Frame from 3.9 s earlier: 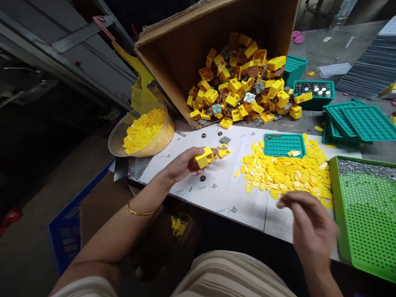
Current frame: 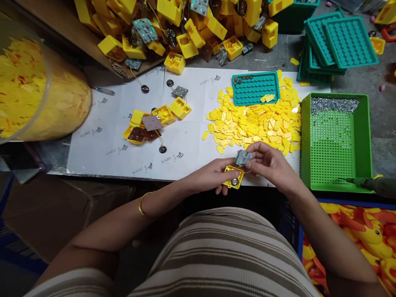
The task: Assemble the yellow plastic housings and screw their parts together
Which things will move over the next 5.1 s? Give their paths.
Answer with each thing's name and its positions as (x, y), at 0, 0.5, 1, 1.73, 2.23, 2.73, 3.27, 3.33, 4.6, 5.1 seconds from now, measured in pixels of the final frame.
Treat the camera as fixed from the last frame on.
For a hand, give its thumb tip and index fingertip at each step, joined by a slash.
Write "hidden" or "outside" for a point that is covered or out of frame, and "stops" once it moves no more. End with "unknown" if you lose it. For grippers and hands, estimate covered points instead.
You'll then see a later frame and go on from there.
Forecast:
yellow plastic housing with wired circuit board: (233, 177) (232, 166) (232, 171) (232, 174) (234, 169) (264, 173) (284, 175) (285, 175) (283, 171) (282, 172)
gray electric screwdriver: (380, 186) (380, 186) (380, 186) (380, 186) (380, 186) outside outside outside outside outside
left hand: (243, 174)/(245, 173) (235, 160)/(243, 155) (232, 175)/(248, 163) (237, 176)/(247, 162) (237, 172)/(241, 157) (273, 174)/(270, 163) (298, 177)/(286, 170) (298, 177)/(286, 170) (289, 175)/(291, 167) (290, 175)/(290, 168)
right hand: (243, 165)/(245, 157) (240, 182)/(234, 184) (242, 184)/(235, 179) (240, 175)/(232, 173) (246, 175)/(240, 173) unknown

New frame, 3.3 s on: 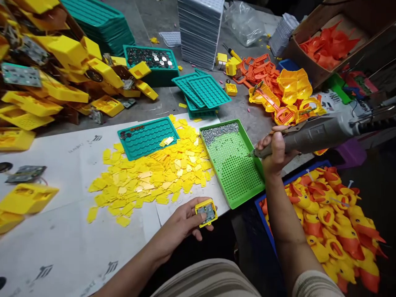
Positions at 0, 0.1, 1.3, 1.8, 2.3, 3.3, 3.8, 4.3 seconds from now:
yellow plastic housing with wired circuit board: (206, 213) (206, 213) (204, 210) (201, 212) (201, 212) (200, 216) (184, 224) (159, 232)
gray electric screwdriver: (312, 135) (311, 135) (288, 206) (279, 201) (281, 196) (278, 191) (282, 164) (280, 170)
left hand: (213, 212)/(212, 202) (213, 211)/(212, 202) (206, 212)/(211, 199) (207, 213)/(210, 201) (207, 215)/(209, 201) (206, 217)/(212, 209) (176, 217)/(193, 208) (153, 240)/(163, 209)
right hand: (277, 133)/(274, 131) (275, 132)/(273, 130) (255, 261)/(238, 218) (232, 256)/(222, 215) (233, 245)/(226, 213) (193, 247)/(203, 233) (276, 176)/(269, 157) (155, 153)/(153, 141)

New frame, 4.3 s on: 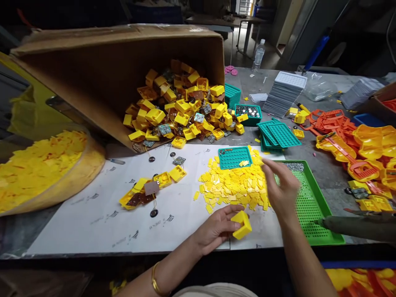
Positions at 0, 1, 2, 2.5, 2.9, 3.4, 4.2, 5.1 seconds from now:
yellow plastic housing with wired circuit board: (241, 224) (224, 212) (209, 192) (209, 192) (211, 192) (213, 195) (208, 189) (208, 197)
left hand: (241, 227)/(242, 210) (228, 214)/(227, 200) (208, 189)/(208, 183) (212, 190)/(211, 183) (211, 190)/(212, 184) (213, 192)/(216, 186) (207, 187)/(209, 184) (211, 191)/(215, 187)
right hand: (263, 169)/(260, 162) (232, 153)/(228, 154) (221, 170)/(219, 170) (219, 190)/(219, 195) (220, 189)/(217, 186) (217, 191)/(217, 194) (225, 155)/(222, 156) (216, 196)/(216, 198)

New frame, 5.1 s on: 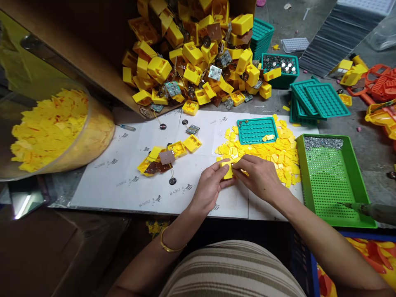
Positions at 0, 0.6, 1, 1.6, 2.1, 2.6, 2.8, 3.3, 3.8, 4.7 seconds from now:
yellow plastic housing with wired circuit board: (227, 170) (232, 178) (229, 170) (233, 172) (233, 173) (233, 173) (234, 174) (230, 178) (227, 186) (209, 191)
left hand: (231, 165)/(235, 160) (237, 176)/(239, 168) (225, 166)/(231, 160) (230, 169)/(234, 161) (230, 170)/(235, 163) (228, 170)/(234, 160) (228, 172)/(232, 162) (226, 178)/(227, 165) (228, 188)/(222, 179) (209, 191)/(205, 185)
right hand: (235, 170)/(235, 172) (234, 179)/(230, 169) (242, 170)/(241, 170) (239, 181)/(237, 180) (240, 181)/(239, 189) (240, 183)/(237, 175) (240, 182)/(237, 176) (235, 184)/(232, 179) (235, 187)/(230, 181) (213, 203)/(208, 181)

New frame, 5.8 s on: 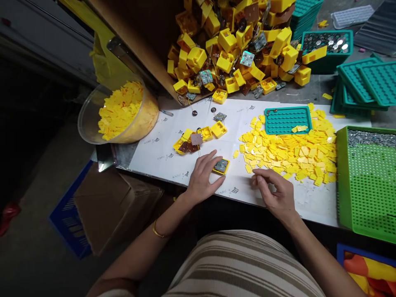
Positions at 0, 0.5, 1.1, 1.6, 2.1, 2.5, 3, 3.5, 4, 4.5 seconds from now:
yellow plastic housing with wired circuit board: (221, 166) (223, 157) (224, 159) (222, 162) (211, 153) (207, 147) (125, 188) stops
left hand: (224, 177)/(225, 159) (230, 162)/(225, 148) (228, 165)/(224, 149) (228, 168)/(224, 153) (222, 160)/(212, 146) (206, 141)/(219, 148) (109, 182)/(118, 180) (214, 167)/(215, 164) (197, 141)/(201, 137) (223, 139)/(223, 130)
right hand: (258, 179)/(252, 173) (257, 179)/(251, 173) (254, 180)/(249, 174) (254, 180)/(247, 175) (250, 195)/(248, 186) (250, 195)/(245, 194) (255, 205)/(251, 201) (252, 180)/(249, 180) (222, 138)/(217, 126) (229, 117)/(222, 117)

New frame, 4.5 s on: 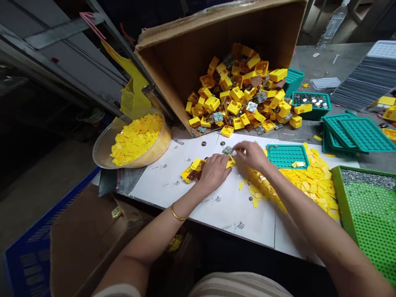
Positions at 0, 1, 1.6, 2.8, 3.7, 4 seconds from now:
yellow plastic housing with wired circuit board: (230, 162) (246, 190) (269, 218) (266, 225) (268, 253) (268, 241)
left hand: (230, 169)/(230, 160) (237, 178)/(251, 185) (266, 216)/(272, 209) (277, 238)/(270, 216) (278, 247)/(280, 251) (277, 238)/(279, 236)
right hand: (236, 150)/(230, 149) (259, 192)/(258, 184) (280, 225)/(279, 216) (289, 232)/(280, 228) (287, 225)/(279, 218) (285, 229)/(282, 210)

